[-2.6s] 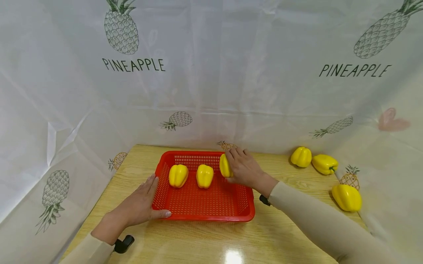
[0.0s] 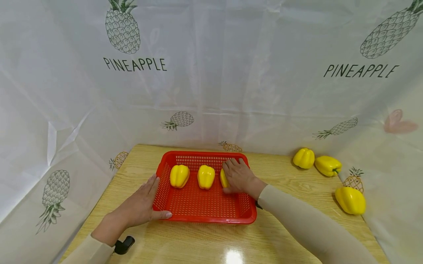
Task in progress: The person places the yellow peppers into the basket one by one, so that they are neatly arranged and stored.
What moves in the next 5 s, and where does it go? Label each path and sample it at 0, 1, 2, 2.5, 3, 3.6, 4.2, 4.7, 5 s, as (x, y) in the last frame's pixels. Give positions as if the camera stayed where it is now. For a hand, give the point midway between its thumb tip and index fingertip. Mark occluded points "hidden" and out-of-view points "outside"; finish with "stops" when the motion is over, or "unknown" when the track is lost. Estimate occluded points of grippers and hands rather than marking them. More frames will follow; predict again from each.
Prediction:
right hand: (223, 179) (232, 173) (238, 169) (255, 161) (268, 159) (291, 157) (305, 157) (311, 159) (312, 159)

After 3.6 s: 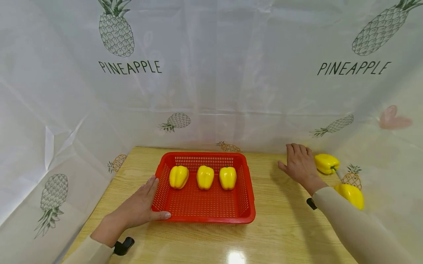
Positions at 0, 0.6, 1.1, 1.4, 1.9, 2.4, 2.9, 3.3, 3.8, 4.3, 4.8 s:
yellow bell pepper: (300, 156) (300, 156) (300, 156) (300, 155) (299, 157) (298, 160) (296, 166) (294, 169) (293, 171) (291, 171) (288, 171)
right hand: (288, 155) (301, 155) (308, 157) (309, 157) (306, 159) (302, 162) (299, 169) (298, 175) (296, 170) (293, 169) (291, 173)

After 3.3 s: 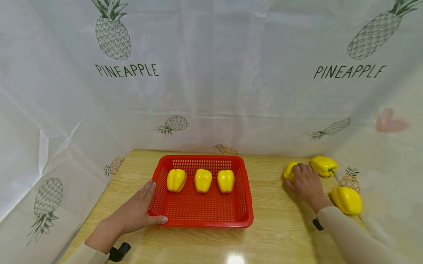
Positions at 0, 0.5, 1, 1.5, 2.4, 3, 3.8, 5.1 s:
yellow bell pepper: (291, 172) (290, 173) (288, 174) (286, 174) (278, 171) (269, 169) (261, 169) (216, 171)
right hand: (296, 178) (294, 173) (290, 172) (289, 175) (282, 172) (273, 171) (265, 170) (217, 171)

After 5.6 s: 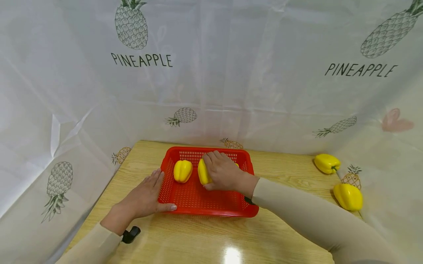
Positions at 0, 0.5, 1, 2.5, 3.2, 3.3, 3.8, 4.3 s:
yellow bell pepper: (205, 172) (189, 181) (181, 189) (174, 192) stops
right hand: (204, 174) (188, 184) (179, 191) (171, 192) (180, 181) (183, 178) (204, 170) (230, 161)

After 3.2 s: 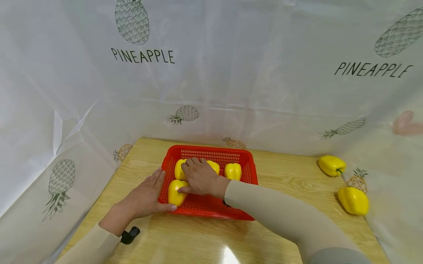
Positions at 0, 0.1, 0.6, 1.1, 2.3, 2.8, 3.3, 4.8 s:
yellow bell pepper: (354, 201) (354, 201) (354, 201) (354, 201) (354, 201) (353, 200) (352, 199) (342, 193)
right hand: (181, 182) (184, 178) (206, 171) (233, 162) (298, 178) (333, 196) (356, 202) (347, 195)

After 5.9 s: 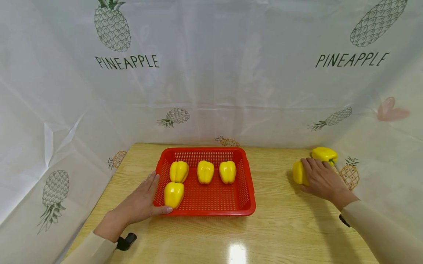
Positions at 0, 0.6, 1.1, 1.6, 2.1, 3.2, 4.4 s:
yellow bell pepper: (302, 172) (287, 167) (280, 164) (268, 159) (239, 160) (199, 186) (198, 194)
right hand: (305, 175) (291, 170) (285, 166) (272, 159) (242, 160) (201, 188) (199, 197)

